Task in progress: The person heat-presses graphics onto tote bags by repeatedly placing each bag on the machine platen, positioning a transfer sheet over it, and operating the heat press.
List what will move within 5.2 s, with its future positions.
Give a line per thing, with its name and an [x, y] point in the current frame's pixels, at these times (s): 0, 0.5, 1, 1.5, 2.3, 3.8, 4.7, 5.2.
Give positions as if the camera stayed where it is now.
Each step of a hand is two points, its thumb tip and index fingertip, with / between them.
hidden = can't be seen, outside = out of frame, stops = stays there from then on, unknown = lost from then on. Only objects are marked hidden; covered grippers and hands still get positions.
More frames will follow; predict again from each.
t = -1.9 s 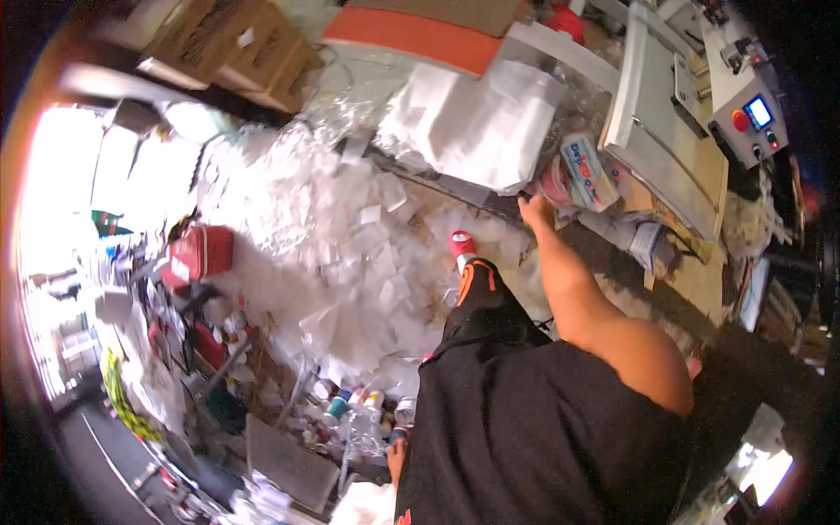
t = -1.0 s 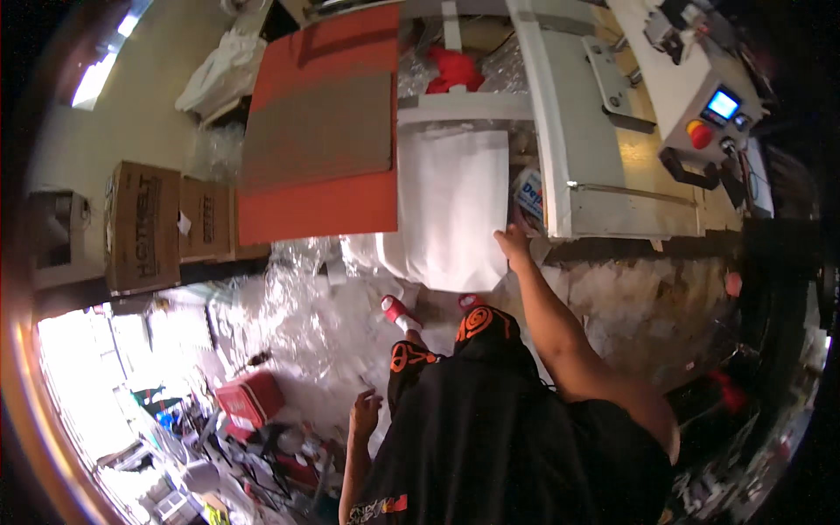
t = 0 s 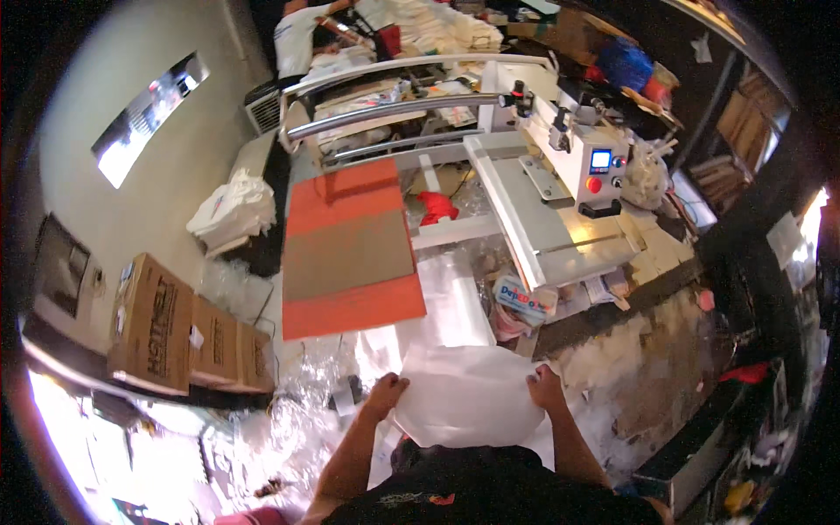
white tote bag: [466, 394] [365, 255] [335, 226] [348, 268] stops
DepED logo transfer sheet: hidden hidden hidden hidden hidden hidden [521, 337] [400, 290]
left hand: [409, 384]/[403, 385] [254, 229]/[249, 210] [293, 272]/[297, 265] [299, 298]/[292, 284] [302, 314]/[292, 302] [408, 431]/[400, 440] [437, 397]/[433, 388] [352, 325]/[357, 328]
right hand: [530, 378]/[537, 373] [454, 184]/[457, 186] [396, 230]/[391, 223] [413, 275]/[418, 264] [416, 286]/[424, 275] [546, 331]/[552, 331] [518, 349]/[520, 349] [446, 273]/[450, 274]

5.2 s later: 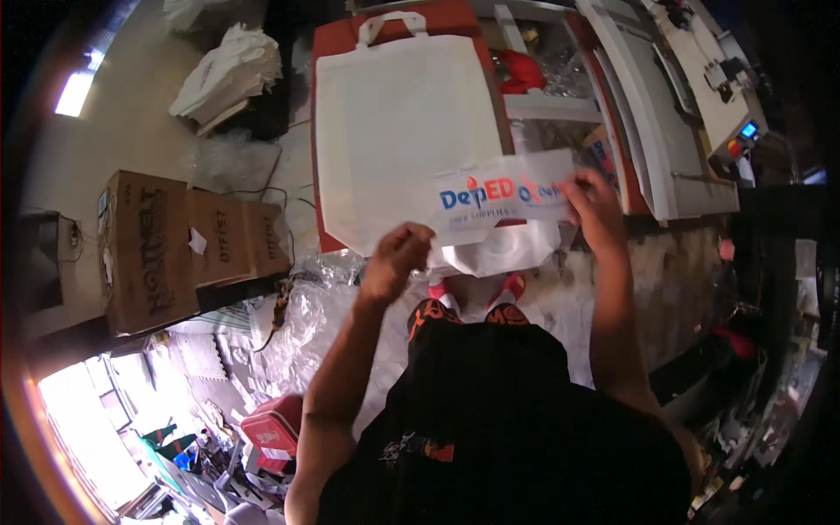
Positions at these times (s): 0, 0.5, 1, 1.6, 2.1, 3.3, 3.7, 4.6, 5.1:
DepED logo transfer sheet: [501, 194] [367, 131] [409, 111] [409, 111] [408, 110] [412, 119] [411, 118] [410, 119] [402, 115]
sliding heat press head: [682, 112] [682, 112] [682, 112] [682, 112] [682, 112] [682, 112] [682, 112] [682, 112] [680, 94]
left hand: [426, 237]/[430, 238] [304, 180]/[307, 174] [326, 178]/[321, 176] [329, 178]/[321, 173] [361, 152]/[348, 132] [359, 155]/[358, 139] [360, 157]/[357, 139] [351, 154]/[345, 131] [309, 283]/[305, 278]
right hand: [568, 184]/[568, 184] [448, 96]/[442, 92] [499, 122]/[510, 117] [494, 141]/[503, 129] [461, 141]/[459, 120] [467, 138]/[467, 118] [466, 139]/[466, 118] [574, 150]/[577, 133] [700, 152]/[715, 151]

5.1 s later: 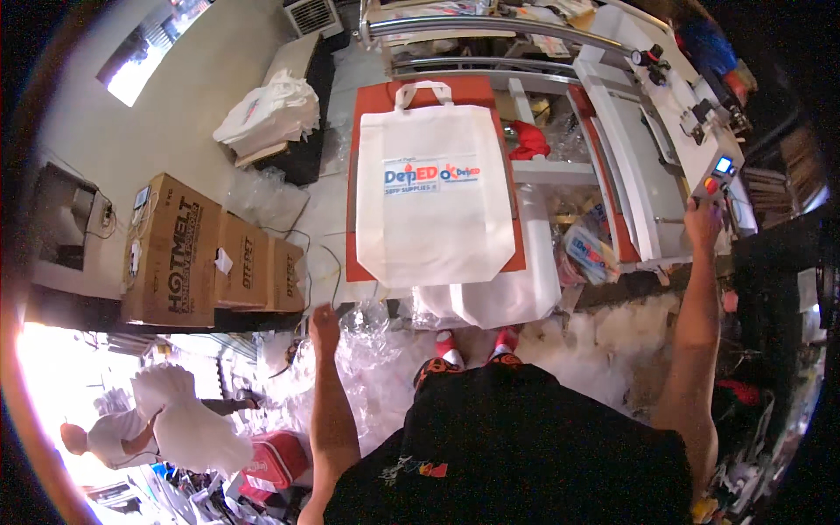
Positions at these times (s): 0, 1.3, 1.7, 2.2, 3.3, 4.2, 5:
white tote bag: [512, 289] [512, 289] [512, 289] [512, 289] [512, 289] [515, 264] [563, 314]
sliding heat press head: [669, 151] [453, 166] [440, 184] [447, 161] [433, 156] stops
left hand: [332, 311]/[328, 307] [456, 445]/[454, 443] [463, 452]/[467, 453] [444, 213]/[409, 202] [501, 389]/[489, 382] [507, 486]/[507, 486] [497, 371]/[505, 366]
right hand: [689, 201]/[704, 198] [462, 211]/[461, 198] [605, 276]/[602, 268] [675, 249]/[675, 244] [644, 228]/[645, 227] [536, 276]/[554, 270] [604, 300]/[602, 284]

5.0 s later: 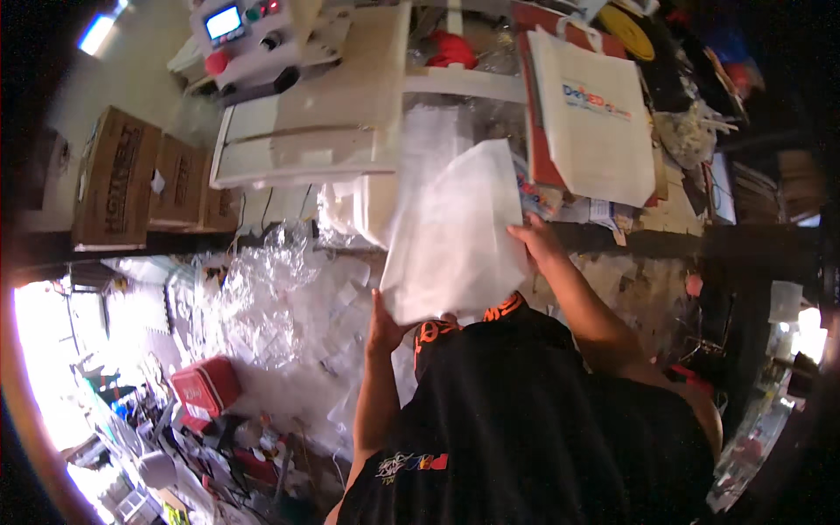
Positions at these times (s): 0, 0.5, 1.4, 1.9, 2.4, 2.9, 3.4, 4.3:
white tote bag: [457, 236] [598, 166] [597, 116] stops
left hand: [377, 295]/[393, 291] [485, 76]/[479, 62] [531, 133]/[526, 121] [533, 141]/[518, 128] [530, 142]/[516, 132] [468, 174]/[460, 172] [361, 375]/[356, 376] [570, 143]/[557, 124]
right hand: [508, 226]/[511, 208] [682, 124]/[665, 119] [634, 147]/[633, 140] [637, 152]/[645, 148] [633, 163]/[638, 162] [639, 197]/[639, 201] [551, 206]/[561, 208] [649, 162]/[644, 158]

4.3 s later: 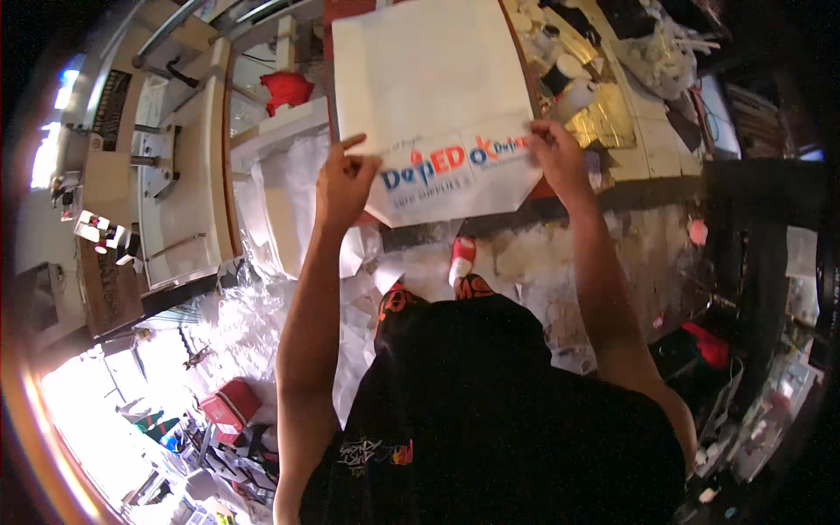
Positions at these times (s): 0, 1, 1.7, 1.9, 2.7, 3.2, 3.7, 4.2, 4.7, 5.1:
DepED logo transfer sheet: [453, 164] [432, 78] [433, 79] [427, 79] [442, 76] [428, 79] [428, 79] hidden hidden hidden
sliding heat press head: [157, 171] [157, 171] [157, 171] [157, 171] [175, 161] [161, 156] [247, 106] [361, 81] [461, 47] [458, 35]
left hand: [377, 166]/[363, 145] [389, 127]/[377, 105] [387, 128]/[373, 103] [369, 128]/[356, 106] [149, 248]/[134, 242] [149, 248]/[145, 240] [248, 188]/[227, 181] [273, 277]/[244, 250] [270, 385]/[264, 379] [285, 392]/[283, 388]
right hand: [528, 138]/[525, 131] [491, 105]/[497, 88] [492, 106]/[496, 89] [490, 105]/[494, 87] [500, 100]/[507, 77] [489, 102]/[498, 76] [451, 103]/[457, 82] [349, 179]/[351, 147] [412, 121]/[455, 99] [411, 117]/[452, 104]

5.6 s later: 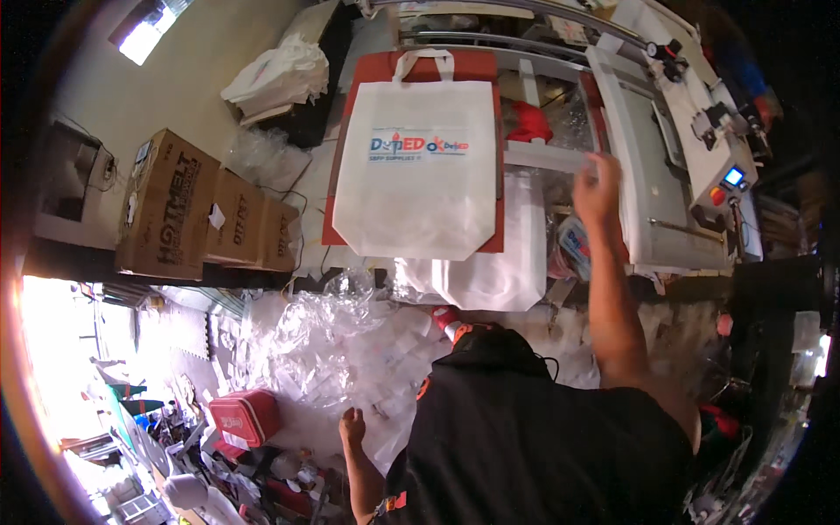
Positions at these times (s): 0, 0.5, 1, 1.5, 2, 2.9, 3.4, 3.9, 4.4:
white tote bag: [499, 269] [499, 269] [499, 269] [499, 269] [501, 239] [539, 275] [522, 281] [395, 59] [411, 160]
DepED logo transfer sheet: [419, 146] [416, 146] [341, 267] hidden hidden hidden hidden hidden hidden
left hand: [359, 410]/[357, 413] [353, 418]/[352, 420] [310, 391]/[309, 381] [335, 349]/[335, 344] [392, 396]/[385, 388] [466, 329]/[462, 322] [407, 239]/[408, 222] [230, 113]/[220, 84] [347, 198]/[346, 182]
right hand: [587, 168]/[594, 156] [466, 137]/[476, 129] [390, 281]/[394, 274] [552, 356]/[558, 359] [521, 278]/[543, 276] [571, 299]/[563, 291] [621, 233]/[612, 216] [597, 62]/[597, 50] [490, 180]/[494, 171]

